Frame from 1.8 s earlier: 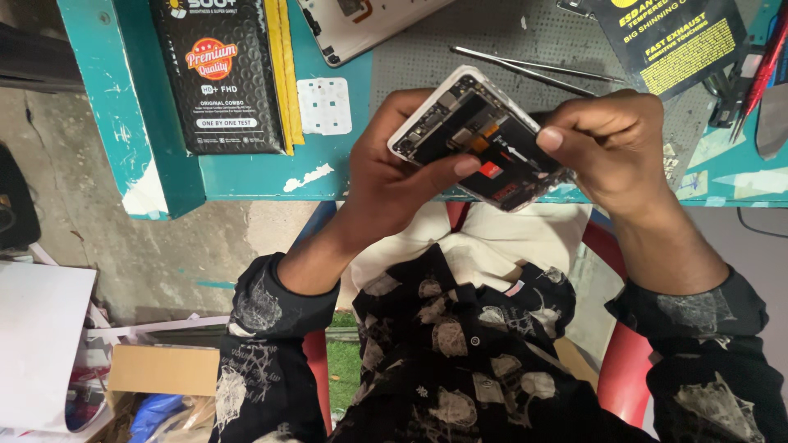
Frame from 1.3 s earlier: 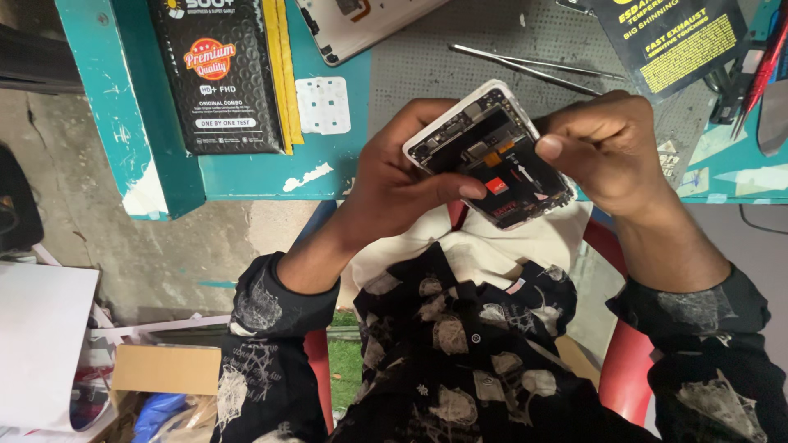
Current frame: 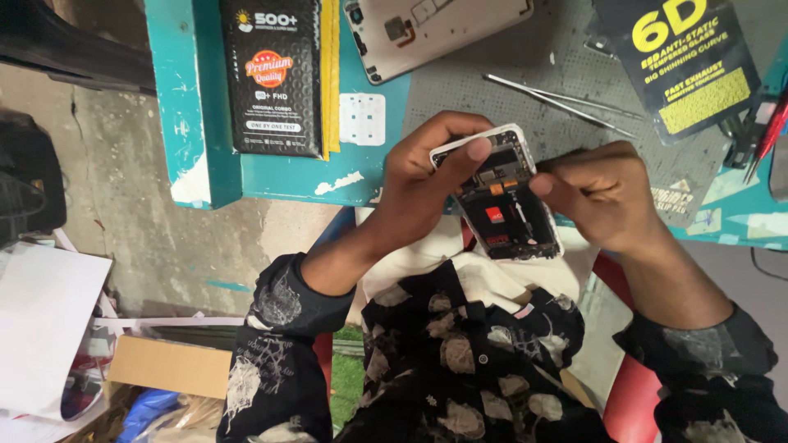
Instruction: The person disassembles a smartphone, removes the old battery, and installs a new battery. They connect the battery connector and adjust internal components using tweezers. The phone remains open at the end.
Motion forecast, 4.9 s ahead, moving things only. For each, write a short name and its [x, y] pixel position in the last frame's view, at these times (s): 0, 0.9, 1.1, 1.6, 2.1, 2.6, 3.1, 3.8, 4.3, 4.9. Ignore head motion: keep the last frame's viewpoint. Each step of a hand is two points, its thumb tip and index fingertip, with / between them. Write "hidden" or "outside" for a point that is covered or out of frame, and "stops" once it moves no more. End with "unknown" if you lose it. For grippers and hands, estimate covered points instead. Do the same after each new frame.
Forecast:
opened white smartphone: [499, 193] [486, 184] [485, 165] [517, 122] [510, 141] [564, 96] [520, 135] [482, 124] [481, 113] [476, 124]
left hand: [480, 147]/[493, 139] [466, 128]/[473, 118] [463, 108]/[472, 96] [430, 73]/[451, 45] [384, 98]/[417, 92] [482, 140]/[464, 68] [520, 193]/[503, 67] [468, 123]/[510, 76] [460, 144]/[508, 82] [480, 138]/[488, 67]
right hand: [537, 178]/[562, 204] [517, 216]/[523, 205] [519, 217]/[516, 191] [551, 168]/[550, 140] [560, 165]/[548, 146] [602, 153]/[587, 125] [533, 188]/[554, 153] [498, 226]/[507, 173] [535, 196]/[545, 171] [552, 163]/[562, 166]

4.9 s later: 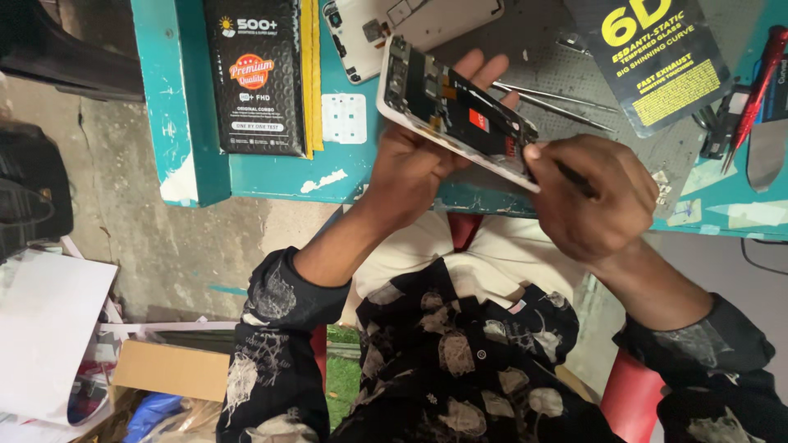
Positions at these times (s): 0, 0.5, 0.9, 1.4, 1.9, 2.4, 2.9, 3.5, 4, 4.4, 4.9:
opened white smartphone: [459, 113] [450, 108] [452, 105] [451, 97] [451, 93] [453, 89] [459, 86] [481, 95] [480, 105] [487, 112] [482, 102]
left hand: [462, 126]/[470, 60] [472, 142]/[490, 88] [482, 146]/[492, 99] [473, 141]/[483, 89] [465, 151]/[483, 81] [462, 154]/[480, 80] [462, 145]/[479, 74] [485, 149]/[504, 84] [476, 132]/[496, 76] [491, 160]/[504, 86] [495, 152]/[497, 80]
right hand: [534, 150]/[542, 151] [508, 179]/[535, 146] [496, 175]/[546, 139] [508, 166]/[545, 131] [514, 159]/[548, 125] [512, 158]/[546, 122] [496, 182]/[539, 131] [499, 170]/[513, 163] [499, 168]/[514, 167] [523, 165]/[537, 161] [510, 172]/[530, 162]

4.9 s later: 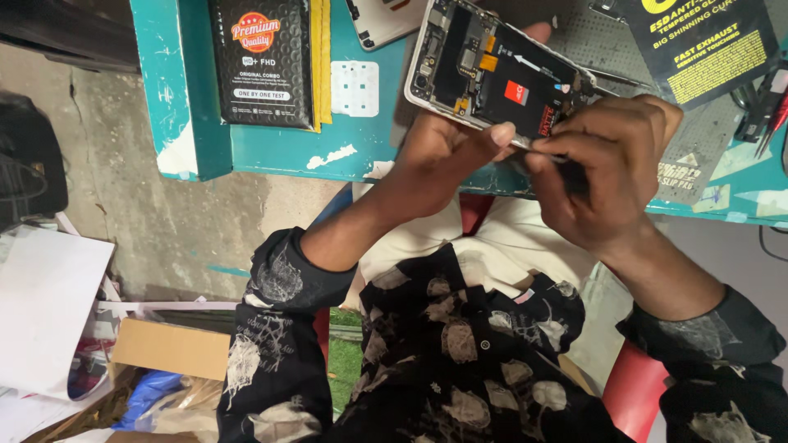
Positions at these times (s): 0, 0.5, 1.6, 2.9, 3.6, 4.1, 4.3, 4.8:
opened white smartphone: [501, 76] [510, 87] [522, 94] [523, 105] [522, 108] [508, 86] [497, 73] [475, 55]
left hand: [514, 130]/[519, 51] [525, 144]/[504, 40] [519, 168]/[500, 45] [532, 169]/[499, 57] [532, 174]/[505, 5] [499, 149]/[490, 30] [496, 115]/[506, 86] [487, 112]/[462, 45]
right hand: [528, 154]/[551, 143] [516, 157]/[540, 153] [528, 158]/[544, 152] [519, 164]/[537, 147] [519, 160]/[530, 152] [516, 156]/[523, 138] [510, 170]/[543, 105] [495, 172]/[560, 63]

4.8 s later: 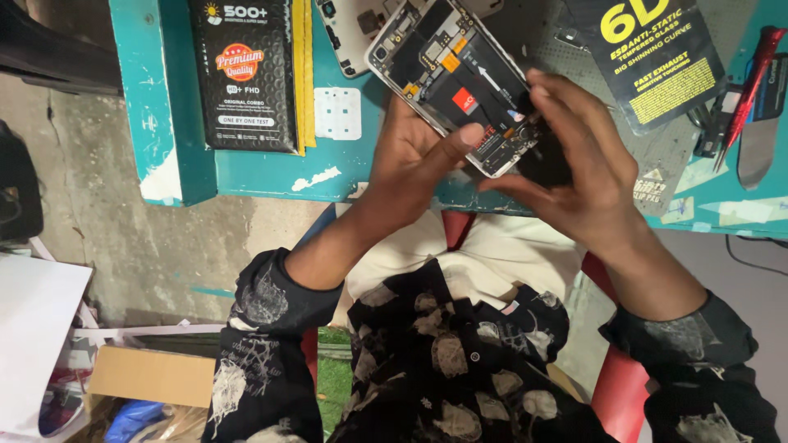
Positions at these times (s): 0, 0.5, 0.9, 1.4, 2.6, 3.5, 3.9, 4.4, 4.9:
opened white smartphone: [457, 81] [452, 83] [447, 87] [443, 88] [439, 96] [446, 78] stops
left hand: [470, 133]/[446, 71] [481, 137]/[469, 97] [481, 127]/[474, 79] [472, 120]/[461, 74] [466, 134]/[454, 86] [485, 134]/[479, 88] [484, 131]/[478, 80] [491, 127]/[478, 72] [488, 131]/[476, 79]
right hand: [479, 189]/[535, 90] [486, 187]/[529, 106] [531, 163]/[562, 111] outside [627, 224]/[641, 191] [592, 238]/[615, 191] [636, 211]/[608, 180] [669, 213]/[625, 188] [665, 207]/[654, 184]

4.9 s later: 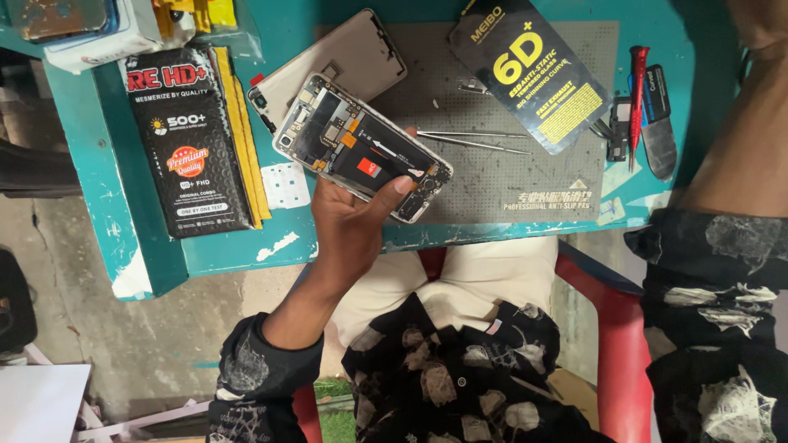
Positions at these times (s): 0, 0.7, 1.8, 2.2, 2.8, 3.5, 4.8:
opened white smartphone: [362, 148] [364, 152] [370, 157] [368, 159] [366, 162] [369, 164] [372, 157]
left hand: [409, 181]/[390, 140] [405, 178]/[385, 141] [419, 190]/[403, 157] [417, 191]/[400, 158] [415, 194]/[400, 162] [418, 195]/[404, 163] [420, 186]/[401, 148]
right hand: [593, 211]/[581, 192] [468, 206]/[465, 195] [490, 201]/[497, 189] [499, 199]/[501, 191] [517, 185]/[513, 182] [515, 185]/[514, 181] [496, 190]/[501, 182]

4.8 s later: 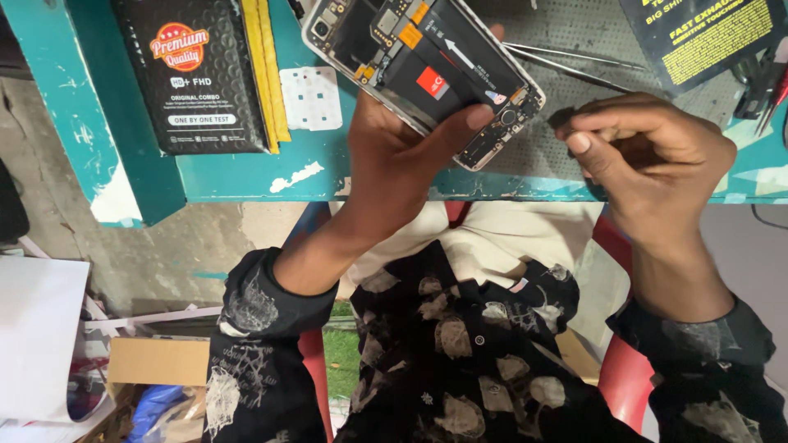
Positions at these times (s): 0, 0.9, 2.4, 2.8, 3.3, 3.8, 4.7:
opened white smartphone: [425, 64] [424, 60] [431, 62] [431, 63] [438, 66] [449, 72] [452, 71]
left hand: [485, 115]/[466, 56] [479, 112]/[450, 43] [478, 113]/[463, 48] [479, 115]/[466, 53] [484, 119]/[473, 57] [485, 124]/[476, 56] [481, 124]/[485, 61]
right hand: [576, 132]/[586, 122] [550, 143]/[555, 143] [523, 144]/[529, 137] [519, 144]/[528, 135] [537, 141]/[530, 140] [528, 155]/[516, 158] [502, 167]/[523, 158]

